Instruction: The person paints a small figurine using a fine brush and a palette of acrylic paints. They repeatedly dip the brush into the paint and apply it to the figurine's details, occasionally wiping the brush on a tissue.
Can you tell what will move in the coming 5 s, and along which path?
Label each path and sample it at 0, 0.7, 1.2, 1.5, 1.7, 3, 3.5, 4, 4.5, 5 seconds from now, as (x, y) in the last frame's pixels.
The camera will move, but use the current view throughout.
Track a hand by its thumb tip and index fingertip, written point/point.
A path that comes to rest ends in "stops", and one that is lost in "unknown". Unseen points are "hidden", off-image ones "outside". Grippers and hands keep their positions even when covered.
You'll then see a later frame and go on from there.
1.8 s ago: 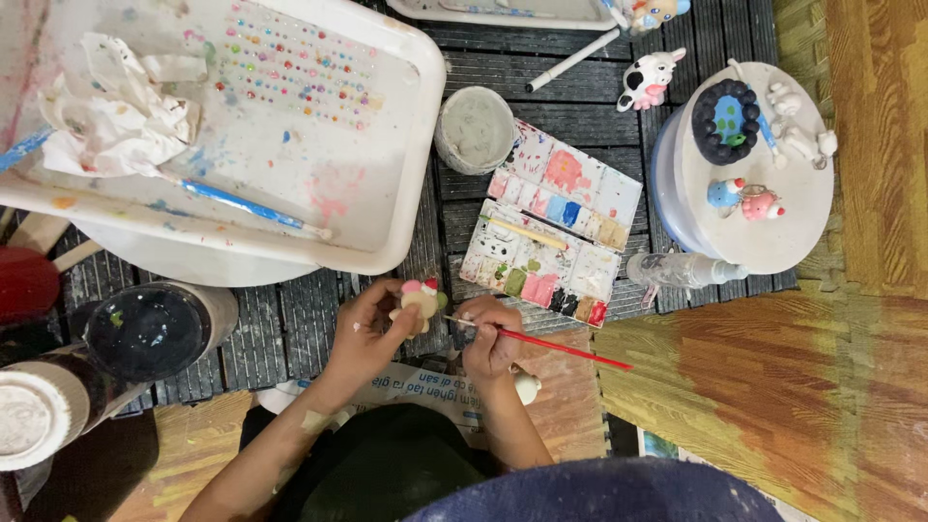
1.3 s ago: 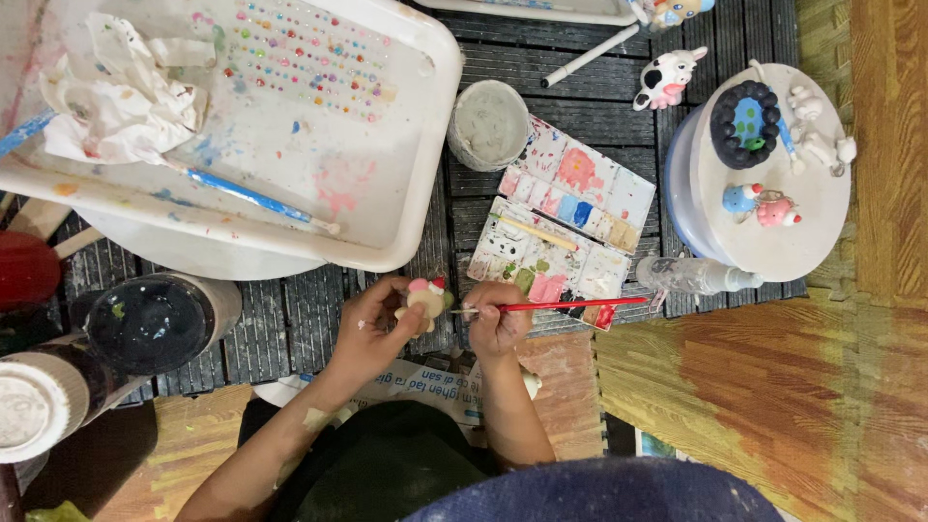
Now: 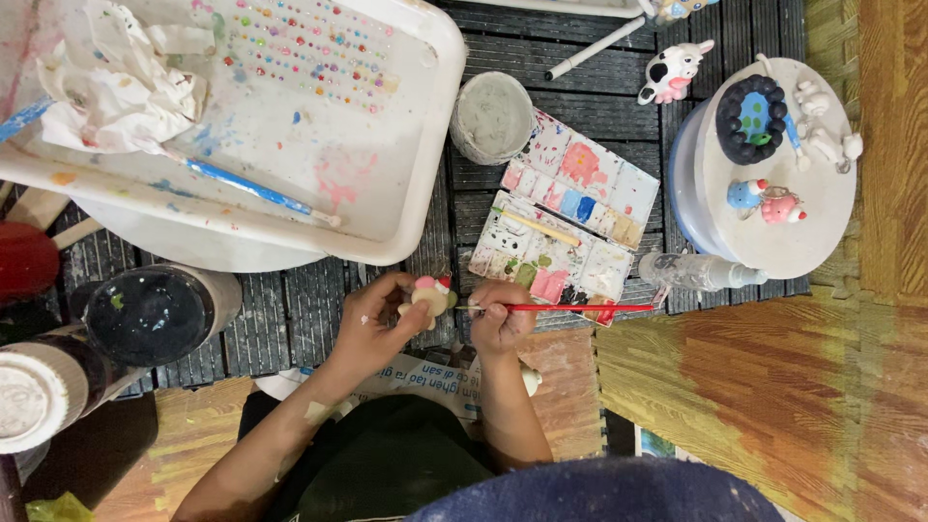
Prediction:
right hand: (498, 309)/(488, 299) (489, 296)/(480, 296) (490, 294)/(482, 296) (492, 291)/(484, 295) (492, 292)/(484, 295) (518, 292)/(501, 294) (510, 297)/(491, 296) (505, 297)/(489, 295) stops

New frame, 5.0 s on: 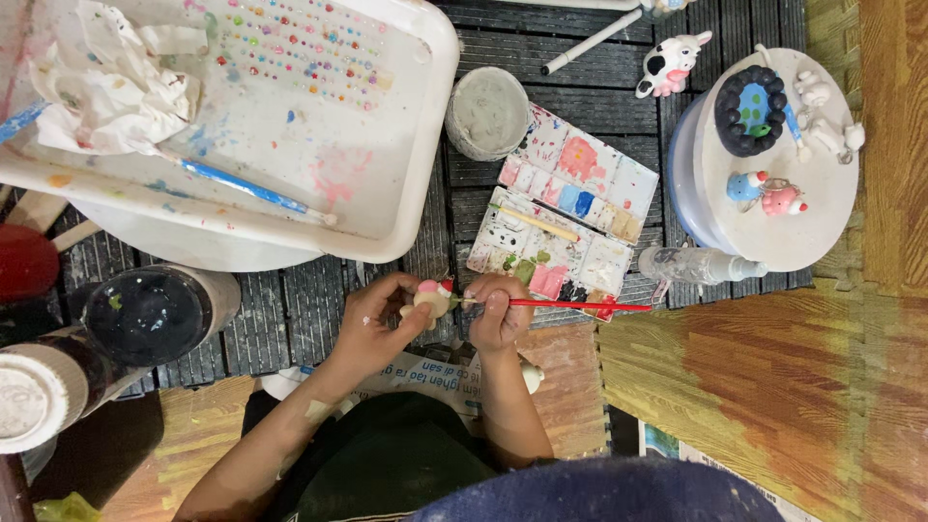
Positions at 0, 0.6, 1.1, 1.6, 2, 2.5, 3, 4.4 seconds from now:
right hand: (500, 292)/(484, 295) (510, 292)/(493, 291) (508, 291)/(491, 290) (511, 289)/(494, 292) (509, 292)/(493, 293) (494, 306)/(489, 289) (506, 303)/(494, 294) (492, 309)/(488, 295)

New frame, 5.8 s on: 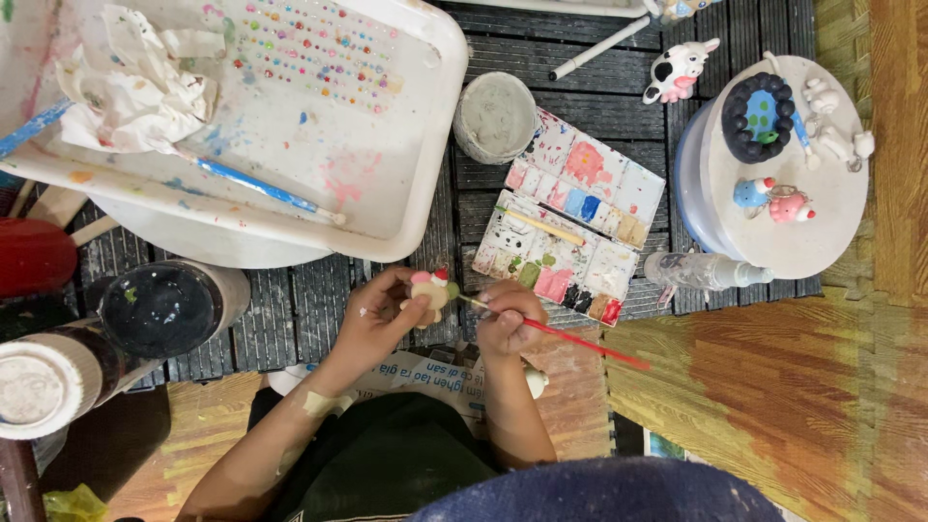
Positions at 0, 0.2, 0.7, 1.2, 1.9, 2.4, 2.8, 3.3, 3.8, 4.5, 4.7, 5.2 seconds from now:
fine red paintbrush: (551, 331) (558, 328) (541, 333) (531, 339) (568, 350) (653, 360) (698, 299) (577, 363) (542, 337) (589, 326) (727, 335) (693, 301)
small clear spray bottle: (706, 271) (706, 271) (706, 271) (706, 271) (706, 271) (706, 271) (713, 275) (579, 309) (551, 291) (607, 282) (735, 305) (702, 273)
right hand: (514, 318)/(498, 304) (516, 320)/(500, 308) (506, 305)/(506, 300) (478, 303)/(493, 302) (528, 287)/(529, 293) (668, 326)/(682, 329) (697, 257)/(727, 286) (561, 329)/(587, 318) (534, 304)/(559, 293) (584, 290)/(622, 290) (719, 284)/(758, 321) (679, 253)/(721, 287)

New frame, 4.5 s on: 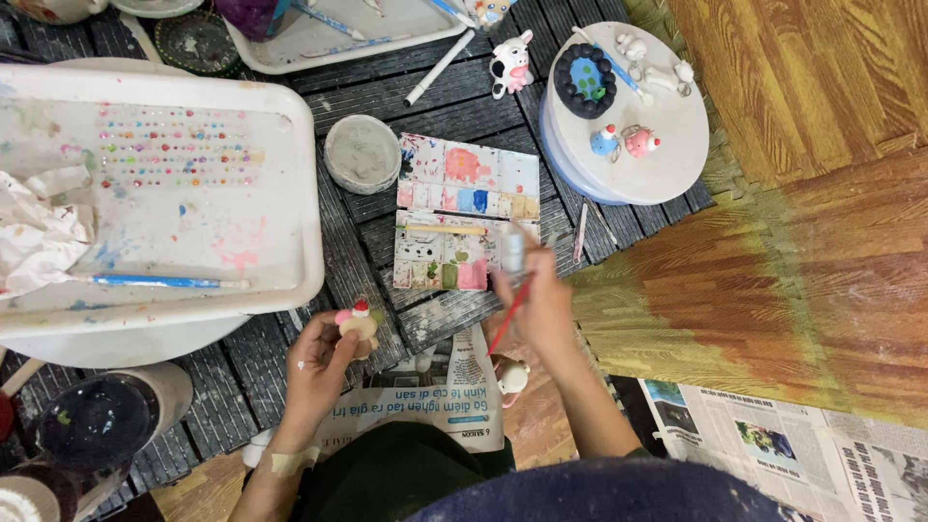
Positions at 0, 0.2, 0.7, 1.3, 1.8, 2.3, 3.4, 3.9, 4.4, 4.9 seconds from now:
fine red paintbrush: (515, 302) (621, 261) (592, 244) (527, 289) (522, 284) (519, 291) (527, 283) (524, 290) (482, 316) (475, 309)
small clear spray bottle: (513, 257) (614, 234) (587, 218) (579, 216) stops
right hand: (499, 272)/(529, 259) (598, 222)/(637, 239) (565, 209)/(608, 224) (504, 273)/(507, 272) (501, 271)/(494, 268) (494, 276)/(488, 270) (497, 268)/(493, 267) (502, 277)/(495, 268) (429, 322)/(428, 314) (424, 318)/(425, 314)

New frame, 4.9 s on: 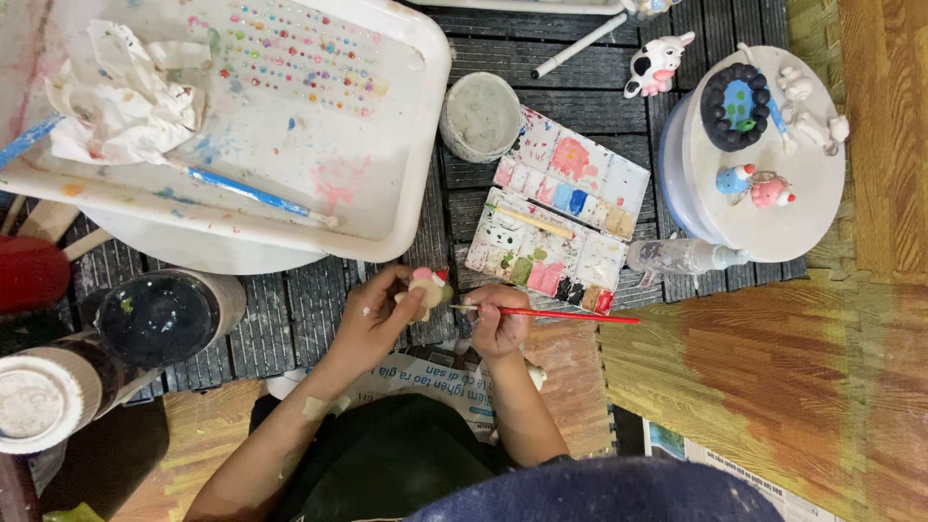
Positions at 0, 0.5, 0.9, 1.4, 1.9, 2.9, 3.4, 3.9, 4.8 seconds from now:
fine red paintbrush: (544, 313) (550, 305) (548, 299) (538, 301) (535, 298) (538, 296) stops
right hand: (489, 305)/(491, 300) (497, 297)/(497, 292) (495, 295)/(492, 290) (484, 296)/(480, 295) (481, 296)/(478, 292) (483, 291)/(481, 288) stops

